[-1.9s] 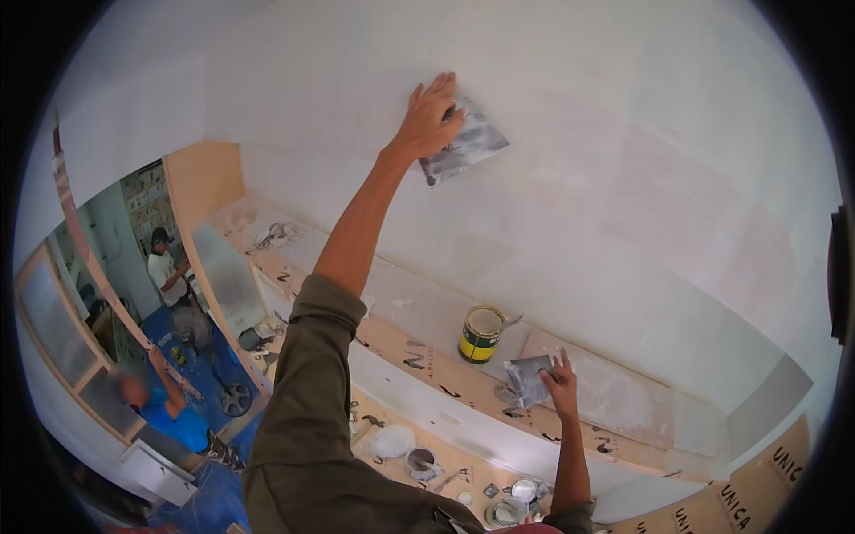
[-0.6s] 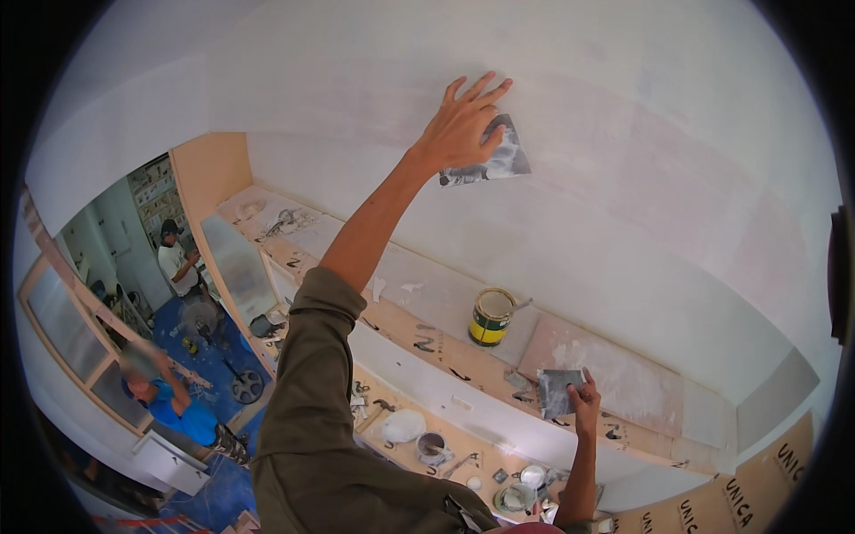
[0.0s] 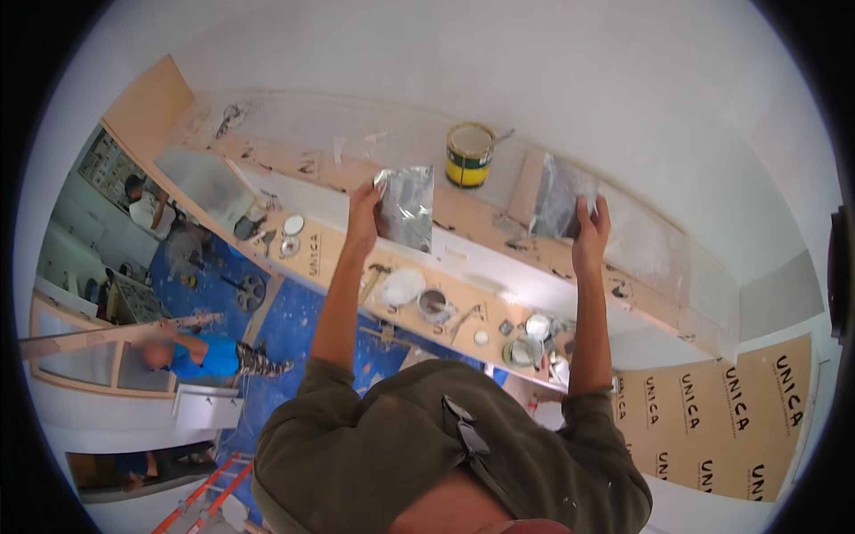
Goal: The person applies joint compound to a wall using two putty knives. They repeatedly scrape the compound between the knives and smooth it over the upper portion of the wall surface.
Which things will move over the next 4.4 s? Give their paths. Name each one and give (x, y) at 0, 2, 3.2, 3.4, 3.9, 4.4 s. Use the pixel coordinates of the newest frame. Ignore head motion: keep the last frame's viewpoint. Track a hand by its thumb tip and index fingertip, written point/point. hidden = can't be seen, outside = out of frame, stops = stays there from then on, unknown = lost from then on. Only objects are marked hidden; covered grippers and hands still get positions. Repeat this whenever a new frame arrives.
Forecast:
flat metal putty blade: (405, 207) hidden (407, 268) (418, 250) (429, 187) (454, 149)
flat metal putty blade: (562, 199) hidden (375, 225) (375, 224) (383, 165) (408, 120)
long narrow metal spatula: (502, 136) (502, 136) (502, 136) (502, 136) (508, 138) (540, 101)
left hand: (380, 183)/(392, 181) (38, 285)/(33, 284) (382, 251)/(388, 261) (386, 238)/(394, 248) (400, 178)/(407, 190) (430, 132)/(432, 141)

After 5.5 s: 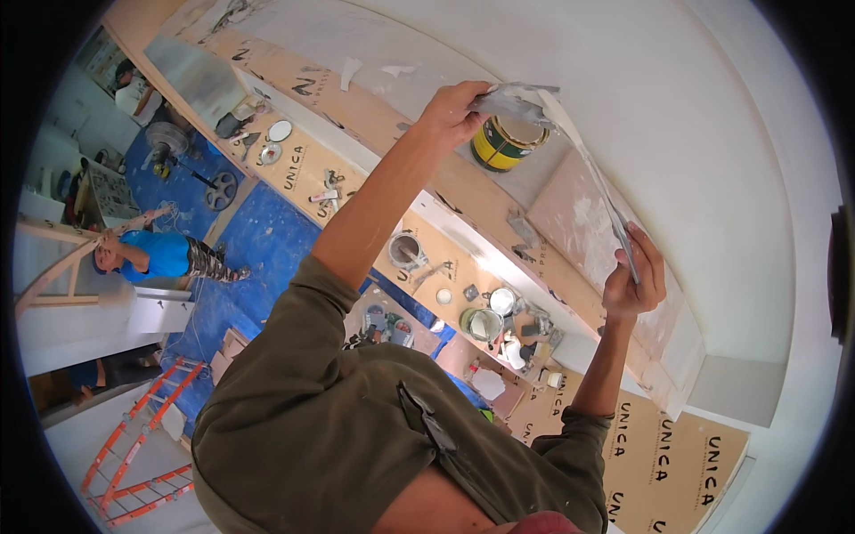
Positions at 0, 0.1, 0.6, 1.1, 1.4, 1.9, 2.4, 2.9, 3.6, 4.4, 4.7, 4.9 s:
flat metal putty blade: (510, 105) (509, 104) (488, 68) (517, 89) (514, 82) (513, 71) (530, 62) (528, 71) (488, 259) (478, 325) (478, 337) (466, 353)
flat metal putty blade: (526, 89) (523, 89) hidden hidden hidden (572, 107) (575, 102) (592, 108) (556, 178) (504, 299) (509, 319) (506, 334)
long narrow metal spatula: (605, 198) (603, 193) (569, 168) (562, 149) stops
left hand: (485, 80)/(490, 86) (481, 82)/(486, 88) (465, 63)/(471, 69) (490, 68)/(501, 75) (498, 65)/(513, 75) (488, 56)/(499, 62) (507, 40)/(513, 45) (509, 42)/(509, 55) (482, 199)/(489, 203) (521, 276)/(527, 278) (511, 304)/(513, 309) (501, 322)/(500, 329)
right hand: (625, 242)/(628, 239) (626, 238)/(628, 234) (587, 184)/(591, 174) (594, 89)/(576, 91) (545, 62)/(528, 71) (594, 128)/(591, 113) (590, 111)/(582, 97) (612, 119)/(600, 104) (596, 196)/(595, 166) (538, 329)/(527, 309) (532, 340)/(530, 326) (519, 351)/(524, 336)

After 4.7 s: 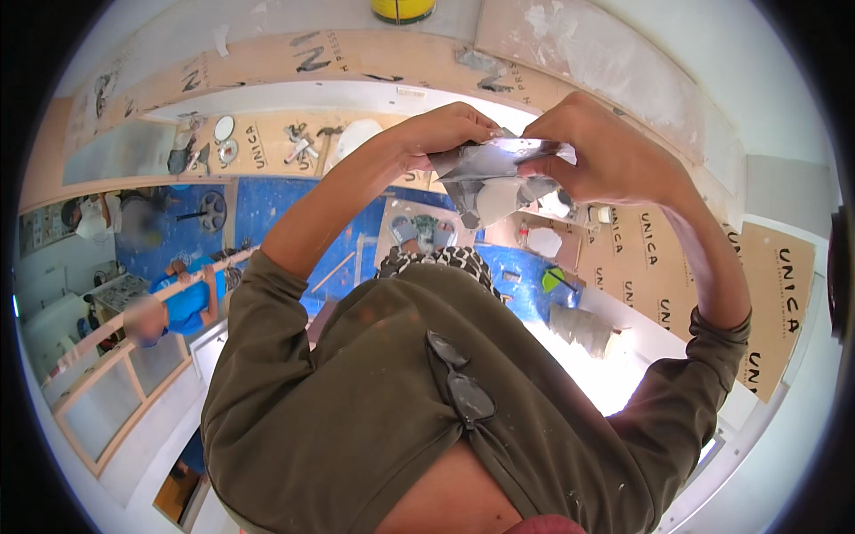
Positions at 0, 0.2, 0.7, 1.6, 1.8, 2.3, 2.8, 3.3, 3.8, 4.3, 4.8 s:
flat metal putty blade: (484, 195) (480, 219) (486, 266) (476, 229) (455, 196) (419, 136) (386, 121) (378, 105) (364, 105) (363, 138) (361, 108)
flat metal putty blade: (497, 156) (505, 176) (498, 214) (521, 138) (572, 107) hidden hidden hidden hidden hidden hidden
left hand: (501, 141)/(509, 147) (502, 167)/(507, 176) (485, 215)/(502, 218) (460, 184)/(471, 183) (433, 167)/(448, 166) (396, 117)/(413, 124) (368, 100)/(389, 91) (354, 100)/(372, 91) (339, 101)/(359, 86) (339, 129)/(358, 116) (336, 118)/(351, 107)
right hand: (538, 170)/(528, 154) (531, 189)/(531, 171) (511, 218)/(508, 189) (547, 126)/(503, 102) (601, 116)/(573, 94) unknown

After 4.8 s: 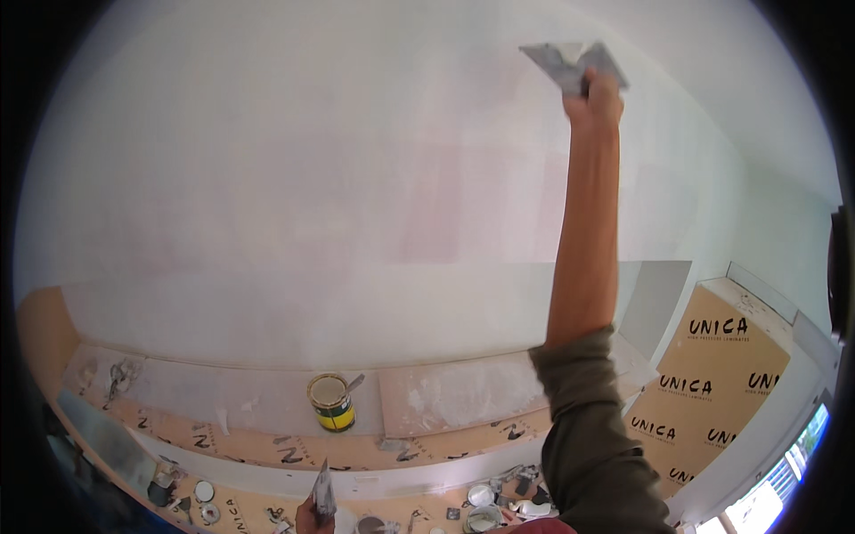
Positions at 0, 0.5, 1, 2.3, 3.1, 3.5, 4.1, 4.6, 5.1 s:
flat metal putty blade: (323, 491) (327, 492) (329, 489) (409, 463) (411, 481) (412, 510) (354, 509) (360, 497) (357, 490)
flat metal putty blade: (574, 67) (514, 100) (444, 147) (417, 438) (435, 434) (431, 473) (571, 145) (523, 128) (478, 116)
left hand: (308, 498)/(317, 491) (306, 492)/(315, 484) (308, 486)/(318, 478) (394, 444)/(409, 439) (388, 461)/(399, 462) (409, 494)/(420, 495) (349, 501)/(362, 495) (355, 494)/(365, 488) (352, 485)/(361, 482)
right hand: (578, 62)/(580, 53) (482, 6)/(476, 5) (479, 155)/(463, 130) (431, 440)/(413, 426) (442, 424)/(427, 428) (438, 465)/(422, 459) (589, 154)/(580, 139) outside (516, 135)/(494, 119)

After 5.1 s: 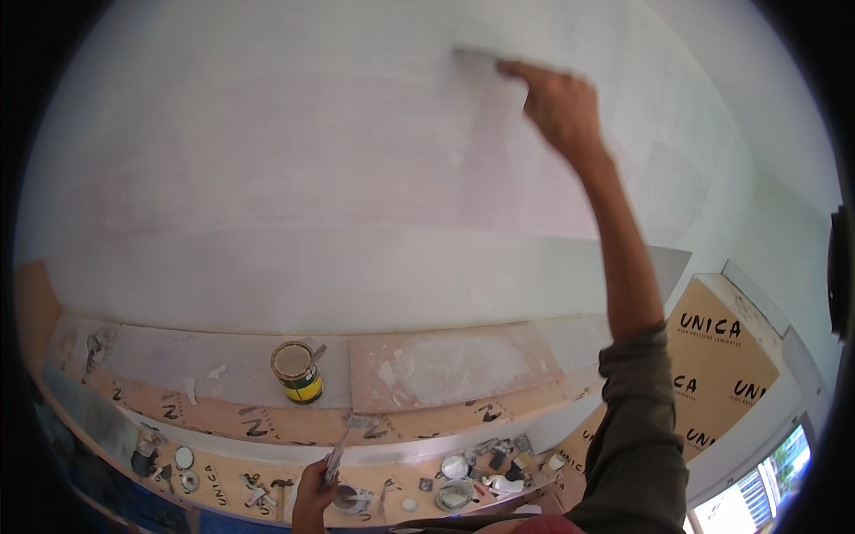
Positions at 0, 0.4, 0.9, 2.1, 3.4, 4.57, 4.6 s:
flat metal putty blade: (334, 462) (353, 475) (365, 486) (408, 471) (357, 442) (418, 442) (420, 434)
flat metal putty blade: (494, 59) (476, 169) (444, 241) (438, 462) outside (487, 283) (490, 295)
left hand: (328, 456)/(339, 453) (339, 473)/(354, 470) (353, 472)/(366, 467) (403, 448)/(411, 450) (345, 454)/(344, 462) (400, 424)/(407, 426) (403, 421)/(411, 423)
right hand: (538, 84)/(513, 64) (519, 194)/(490, 172) (478, 242)/(455, 227) (462, 446)/(447, 446) outside (511, 305)/(503, 295) (510, 313)/(503, 306)

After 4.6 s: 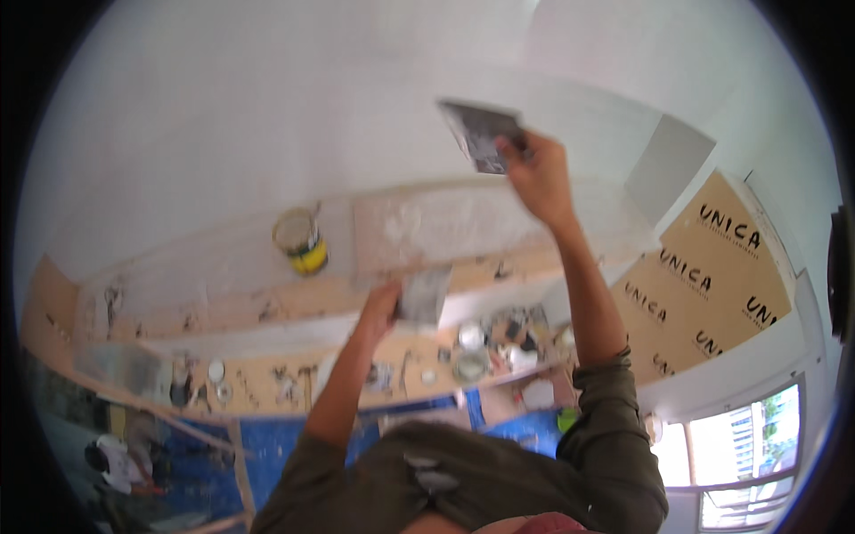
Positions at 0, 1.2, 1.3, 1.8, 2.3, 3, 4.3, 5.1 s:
flat metal putty blade: (423, 296) (406, 353) (389, 338) (364, 322) (347, 315) (351, 341) (350, 340) (401, 313)
flat metal putty blade: (482, 133) (438, 322) (436, 335) hidden hidden outside hidden (413, 281)
left hand: (405, 283)/(413, 284) (400, 336)/(411, 338) (384, 341)/(395, 340) (354, 335)/(363, 329) (334, 322)/(339, 324) (334, 335)/(349, 332) (336, 331)/(349, 325) (392, 283)/(408, 284)
right hand: (507, 152)/(498, 145) (443, 309)/(438, 301) (437, 315)/(432, 308) unknown

